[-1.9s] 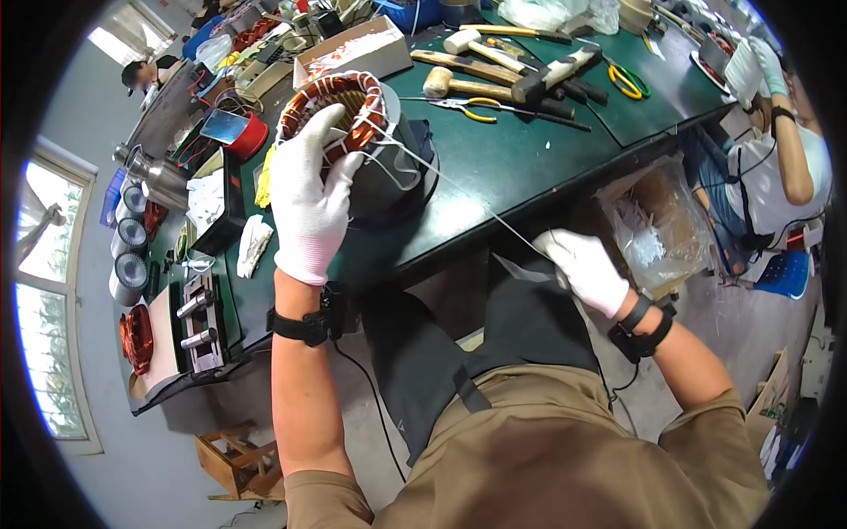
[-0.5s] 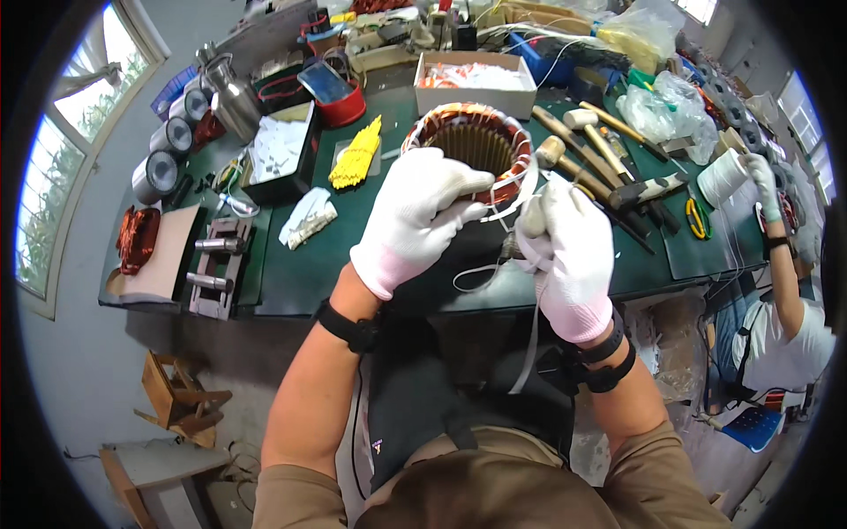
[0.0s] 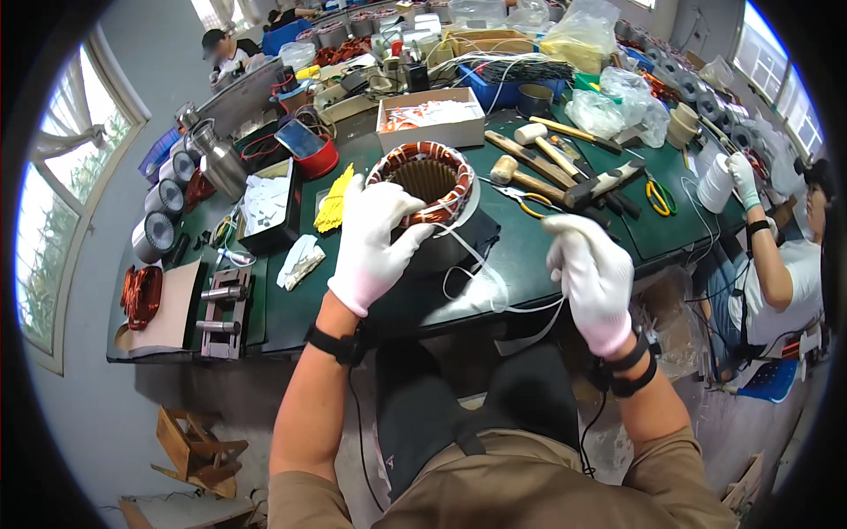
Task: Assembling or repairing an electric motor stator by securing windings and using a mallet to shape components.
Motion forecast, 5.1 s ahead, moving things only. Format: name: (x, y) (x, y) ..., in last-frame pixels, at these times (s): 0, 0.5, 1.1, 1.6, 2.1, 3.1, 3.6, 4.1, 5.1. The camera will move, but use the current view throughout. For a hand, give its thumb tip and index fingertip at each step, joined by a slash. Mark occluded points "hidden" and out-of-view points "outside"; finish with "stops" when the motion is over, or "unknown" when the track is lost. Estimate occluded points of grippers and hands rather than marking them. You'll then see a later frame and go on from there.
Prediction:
white binding cord: (490, 275) (470, 294) (471, 289) (469, 315) (465, 250) (469, 291) (467, 252) (529, 264) (469, 307)
right hand: (558, 239)/(547, 226) (488, 214)/(479, 213) (474, 208)/(477, 204) (444, 217)/(451, 210) (495, 282)/(492, 284) (526, 289)/(517, 263) (484, 287)/(482, 237) (643, 325)/(618, 299) (486, 190)/(481, 174)

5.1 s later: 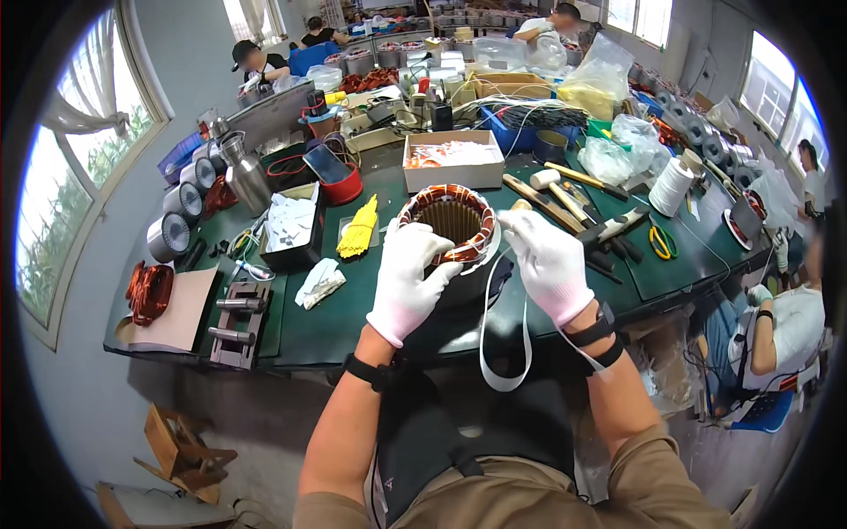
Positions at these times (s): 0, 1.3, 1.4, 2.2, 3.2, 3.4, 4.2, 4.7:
white binding cord: (484, 337) (495, 290) (495, 291) (486, 271) (571, 350) (570, 359) (507, 299) (518, 289)
left hand: (454, 268)/(450, 252) (460, 264)/(457, 247) (458, 264)/(455, 247) (466, 268)/(458, 262) (441, 313)/(436, 279) (418, 315)/(413, 281) (520, 363)/(520, 355) (306, 312)/(306, 311)
right hand: (507, 233)/(504, 219) (510, 328)/(503, 333) (509, 329)/(502, 334) (483, 293)/(491, 298) (652, 409)/(652, 410) (667, 448)/(668, 449) (536, 362)/(528, 354) (541, 309)/(533, 301)

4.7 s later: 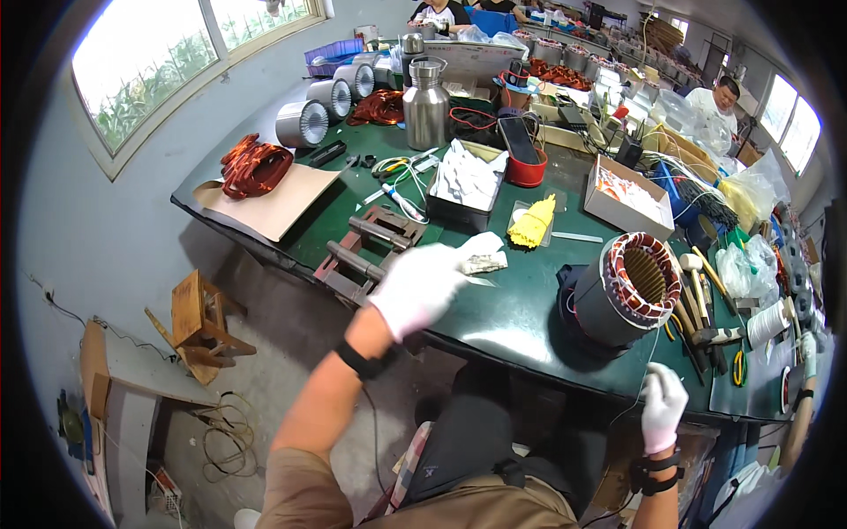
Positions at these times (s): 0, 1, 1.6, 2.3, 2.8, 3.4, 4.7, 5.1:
white binding cord: (652, 354) (623, 363) (623, 363) (623, 363) (606, 339) (593, 365) (600, 387) (598, 386)
scissors with yellow and green handles: (740, 364) (740, 364) (734, 363) (727, 387) (664, 362) (659, 390) (674, 363) (669, 363)
left hand: (465, 283)/(461, 280) (607, 272)/(626, 255) (638, 254)/(639, 252) (607, 350)/(610, 336) (603, 349)/(607, 356) (599, 363)/(600, 366) (621, 324)/(617, 315) (618, 316)/(614, 312)
right hand: (652, 378)/(649, 368) (646, 357)/(647, 355) (732, 372)/(743, 361) (712, 393)/(722, 366) (649, 379)/(650, 355) (646, 409)/(648, 388) (658, 381)/(662, 353) (654, 384)/(658, 353)

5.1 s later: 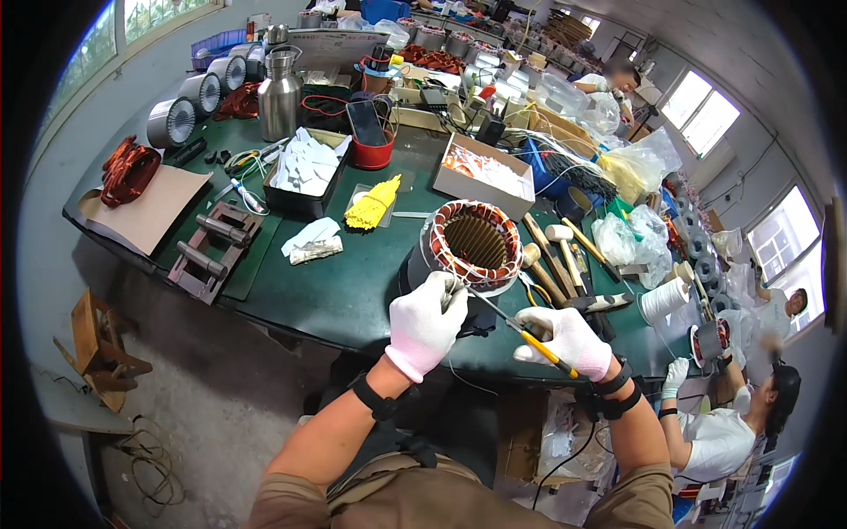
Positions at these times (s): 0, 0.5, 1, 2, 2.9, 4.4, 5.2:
white binding cord: (451, 365) (451, 367) (548, 336) (707, 427) (721, 434) hidden hidden
scissors with yellow and green handles: (528, 336) (524, 335) (536, 414) (526, 490) (518, 493) (526, 333) (539, 335)
left hand: (460, 292)/(455, 288) (461, 292)/(457, 291) (545, 358)/(542, 352) (779, 382)/(780, 382) (795, 396)/(796, 397) (432, 236)/(442, 228) (462, 236)/(470, 227)
right hand: (512, 360)/(518, 327) (507, 358)/(511, 333) (529, 421)/(534, 406) (527, 490)/(531, 485) (522, 493)/(522, 496) (541, 324)/(547, 314) (582, 259)/(582, 246)

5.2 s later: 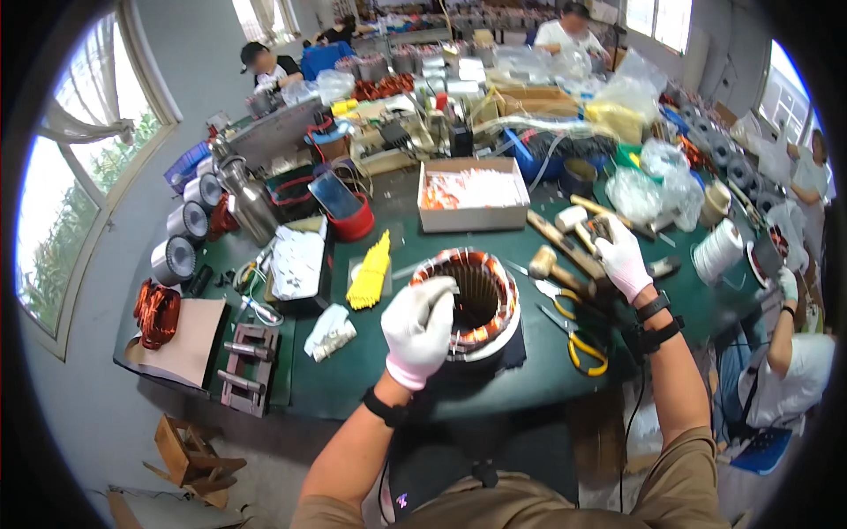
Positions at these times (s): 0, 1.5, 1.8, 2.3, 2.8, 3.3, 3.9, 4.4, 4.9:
small orange lighter: (598, 233) (520, 368) (503, 367) (500, 360) (494, 366) (503, 368) (536, 338) (535, 337) (539, 329)
left hand: (447, 295)/(450, 284) (460, 313)/(465, 298) (457, 313)/(465, 297) (460, 315)/(465, 300) (443, 314)/(451, 292) (437, 312)/(448, 290) (450, 304)/(458, 288) (473, 336)/(470, 324) (427, 335)/(407, 305)
right hand: (603, 243)/(599, 228) (492, 382)/(503, 356) (493, 371)/(506, 352) (488, 360)/(506, 351) (482, 366)/(498, 358) (473, 359)/(506, 340) (542, 344)/(545, 337) (539, 350)/(546, 335) (549, 339)/(552, 321)

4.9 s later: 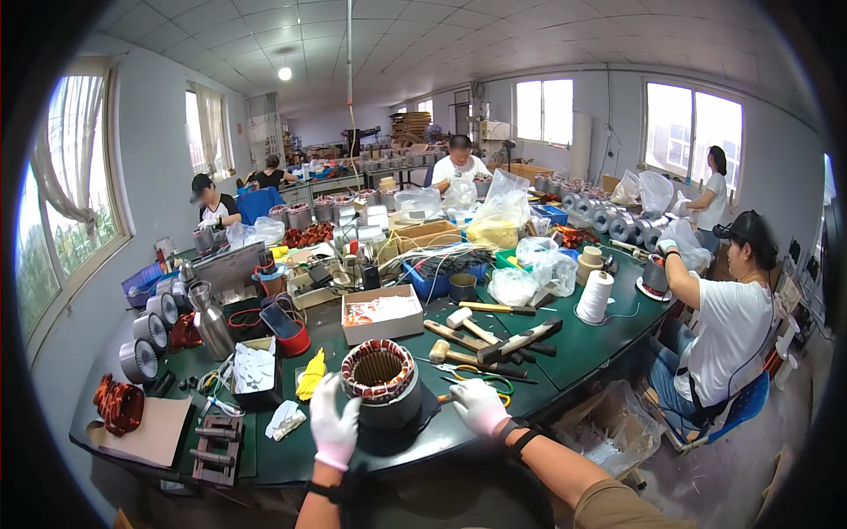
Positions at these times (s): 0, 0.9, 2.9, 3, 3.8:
left hand: (356, 402)/(339, 379) (348, 441)/(345, 437) (361, 388)/(351, 388) (361, 385)/(350, 387) (370, 383)/(361, 383)
right hand: (456, 403)/(455, 390) (460, 420)/(461, 411) (404, 396)/(414, 389) (402, 394)/(413, 386) (412, 386)/(426, 384)

